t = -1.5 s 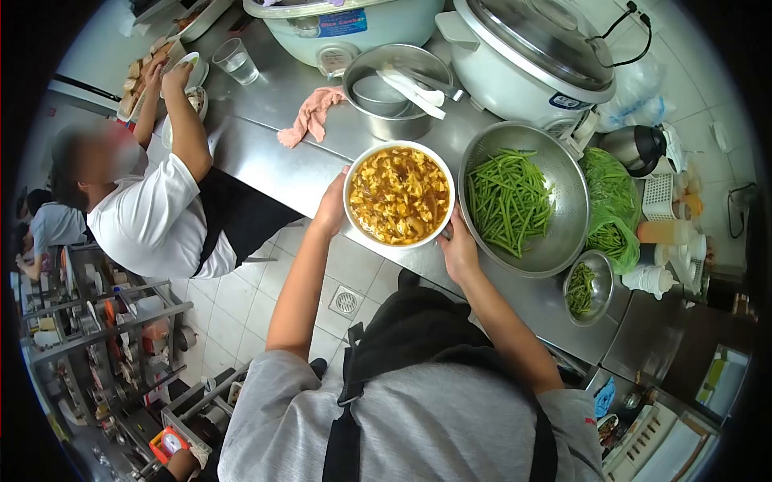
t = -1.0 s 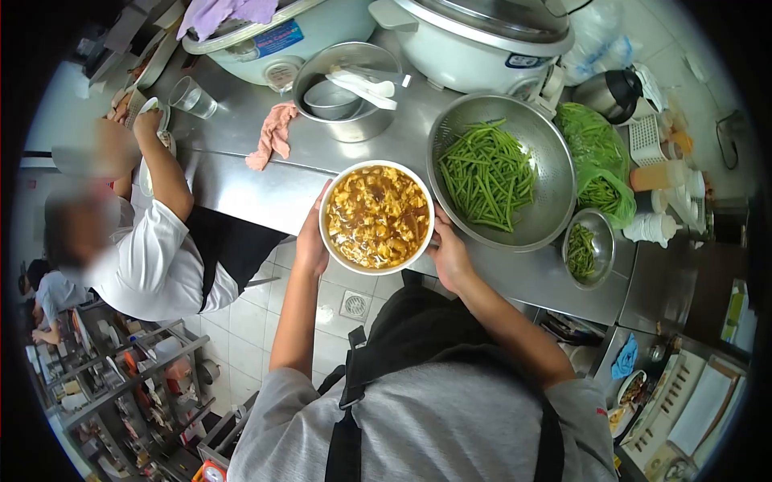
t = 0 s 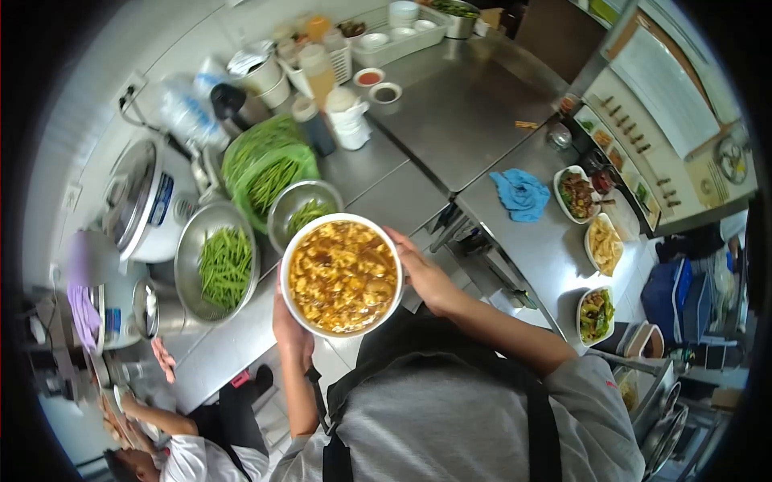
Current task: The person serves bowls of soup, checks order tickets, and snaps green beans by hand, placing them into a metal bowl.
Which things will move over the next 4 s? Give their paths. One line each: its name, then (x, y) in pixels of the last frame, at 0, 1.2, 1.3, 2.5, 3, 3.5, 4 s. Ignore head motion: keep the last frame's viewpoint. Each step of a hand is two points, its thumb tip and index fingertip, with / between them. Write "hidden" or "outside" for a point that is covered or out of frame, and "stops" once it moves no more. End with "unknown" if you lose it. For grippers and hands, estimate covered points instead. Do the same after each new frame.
white bowl of brown egg soup on a saucer: (341, 276) (464, 126) (461, 130) (464, 127) (464, 127) (468, 120) (481, 87)
wooden clothespin: (526, 124) (527, 119) (528, 123) (642, 142) (540, 119) (507, 126) (507, 126)
left hand: (277, 286)/(291, 272) (428, 115)/(432, 118) (425, 126)/(426, 127) (523, 201)/(523, 182) (453, 165)/(439, 154) (455, 145)/(441, 135) (471, 108)/(455, 101)
right hand: (398, 244)/(383, 229) (524, 134)/(528, 126) (527, 140)/(531, 134) (645, 147)/(646, 141) (550, 119)/(552, 122) (508, 146)/(517, 141) (503, 180)/(503, 174)

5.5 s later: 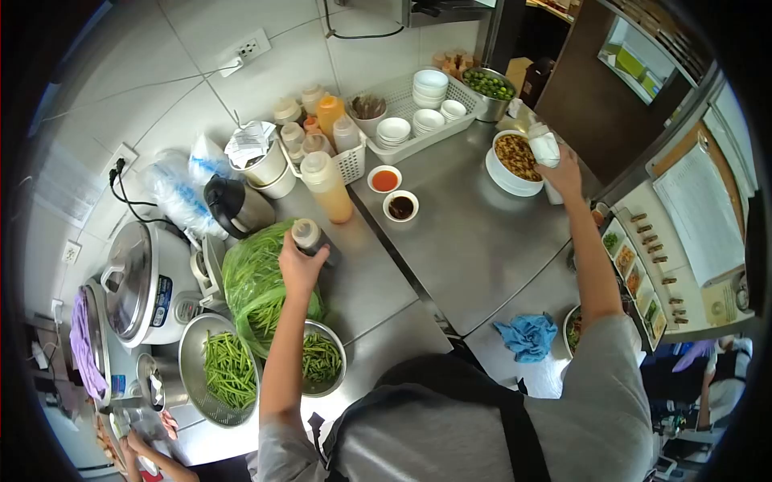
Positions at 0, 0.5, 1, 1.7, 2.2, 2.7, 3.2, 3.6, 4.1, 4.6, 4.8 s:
squeeze bottle wrapped in white paper: (546, 159) (569, 164) (499, 157) (344, 252) stops
squeeze bottle of dark sauce: (310, 240) (307, 221) stops
printed order ticket: hidden hidden hidden hidden outside outside outside outside (472, 252) stops
left hand: (327, 246)/(304, 234) (314, 255)/(280, 229) (331, 303)/(307, 271) (324, 338)/(303, 308) (387, 337)/(382, 310) (434, 332)/(439, 312) (427, 326)/(433, 300) (419, 331)/(421, 311) (455, 320)/(455, 298) (466, 302)/(469, 273) (466, 303)/(467, 274)
right hand: (539, 167)/(555, 145) (569, 161)/(564, 155) (481, 168)/(508, 141) (406, 60)/(401, 47) outside (510, 23)/(504, 20) outside outside (475, 272)/(476, 259) (474, 269)/(474, 263) (465, 266)/(467, 263)

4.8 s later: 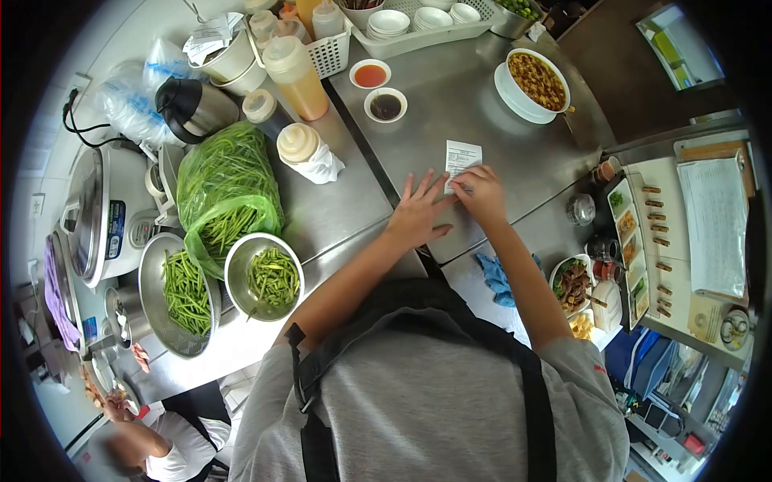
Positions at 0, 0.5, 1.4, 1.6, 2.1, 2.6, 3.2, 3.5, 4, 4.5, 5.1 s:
printed order ticket: (462, 165) (461, 167) (537, 53) hidden hidden hidden hidden hidden hidden hidden hidden
short printed order ticket: hidden hidden hidden hidden hidden hidden hidden hidden (366, 296) (218, 389) hidden
curled white order ticket: hidden hidden hidden hidden hidden hidden hidden hidden (295, 246) (213, 440) (179, 450)
left hand: (450, 229)/(456, 195) (450, 230)/(459, 196) (452, 230)/(452, 191) (452, 228)/(453, 190) (453, 226)/(454, 187) (453, 226)/(453, 186) (453, 226)/(452, 187) (445, 231)/(448, 191) (290, 280)/(324, 231) (206, 430)/(215, 427) (191, 472)/(171, 417)
right hand: (455, 185)/(458, 182) (487, 186)/(488, 182) (556, 73)/(551, 69) unknown

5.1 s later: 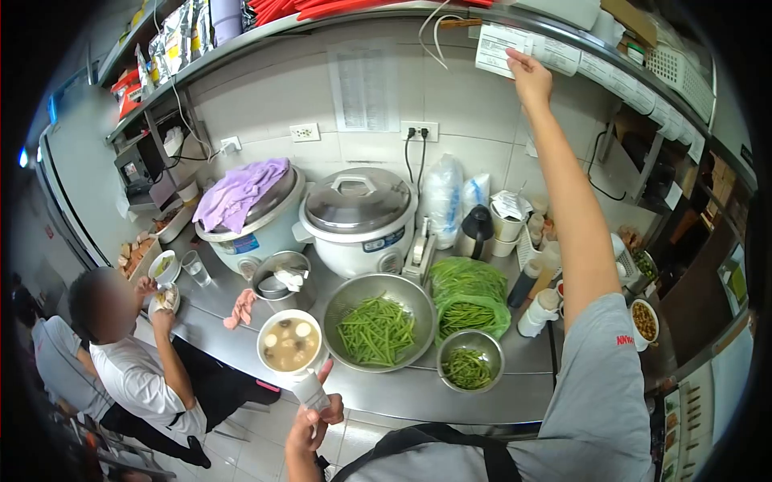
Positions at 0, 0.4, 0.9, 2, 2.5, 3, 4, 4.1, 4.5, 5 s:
curled white order ticket: (310, 392) (308, 402) (245, 440) hidden hidden hidden hidden hidden hidden hidden
left hand: (315, 415)/(329, 367) (310, 419)/(324, 371) (240, 450)/(229, 408) unknown
right hand: (510, 58)/(509, 51) (510, 35)/(509, 27) (323, 387)/(300, 373) outside outside outside (321, 356)/(332, 354) (319, 348)/(327, 348) (322, 351)/(329, 351) (272, 290)/(277, 288)

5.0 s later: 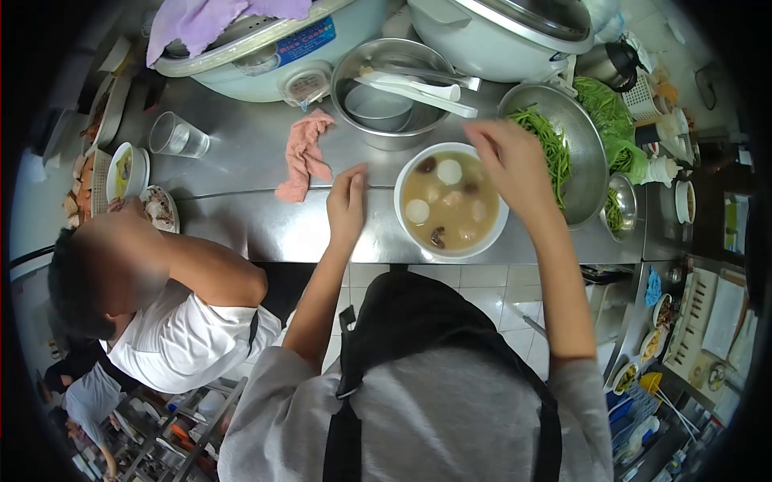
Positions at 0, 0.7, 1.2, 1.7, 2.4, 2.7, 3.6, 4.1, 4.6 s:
white bowl of pale broth on a saucer: (450, 201) (450, 201) (450, 201) (450, 201) (450, 201) (450, 201) (454, 201) (465, 237) (556, 306)
white plastic rice paddle: (416, 84) (407, 70) (525, 172) (502, 204) (500, 198) (507, 163) (398, 83) stops
left hand: (360, 177)/(363, 168) (363, 183)/(368, 180) (366, 180)/(370, 179) (366, 180)/(371, 178) (367, 180)/(371, 179) (366, 181)/(370, 179) (412, 155)/(428, 154) (432, 194)/(434, 184) (552, 280)/(546, 257)
right hand: (478, 139)/(473, 129) (461, 112)/(453, 92) (546, 225)/(542, 212) (523, 246)/(523, 235) (524, 245)/(517, 236) (540, 222)/(526, 211) (517, 218)/(502, 205) (529, 248)/(515, 228) (597, 317)/(589, 297)

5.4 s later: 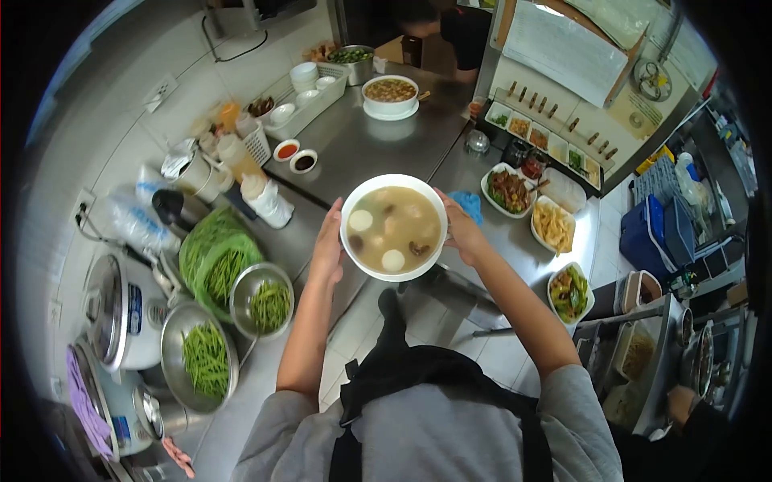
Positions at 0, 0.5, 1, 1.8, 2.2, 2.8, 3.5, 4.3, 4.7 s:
white bowl of pale broth on a saucer: (393, 228) (422, 134) (429, 128) stops
small metal garnish spoon: hidden hidden hidden hidden (517, 124) (469, 106) (500, 117) (528, 130) (531, 127)
left hand: (337, 212)/(342, 202) (387, 114)/(387, 115) (397, 110)/(399, 115) (397, 159)/(399, 158) (399, 158)/(403, 158) (399, 160)/(403, 159) (399, 161)/(403, 161) (400, 163)/(404, 162) (426, 151)/(434, 160)
right hand: (446, 201)/(434, 194) (463, 124)/(458, 126) (461, 119)/(456, 122) (514, 123)/(509, 116) (517, 126)/(512, 128) (488, 122)/(482, 114) (517, 127)/(525, 132) (528, 129)/(527, 129) (535, 130)/(533, 128)

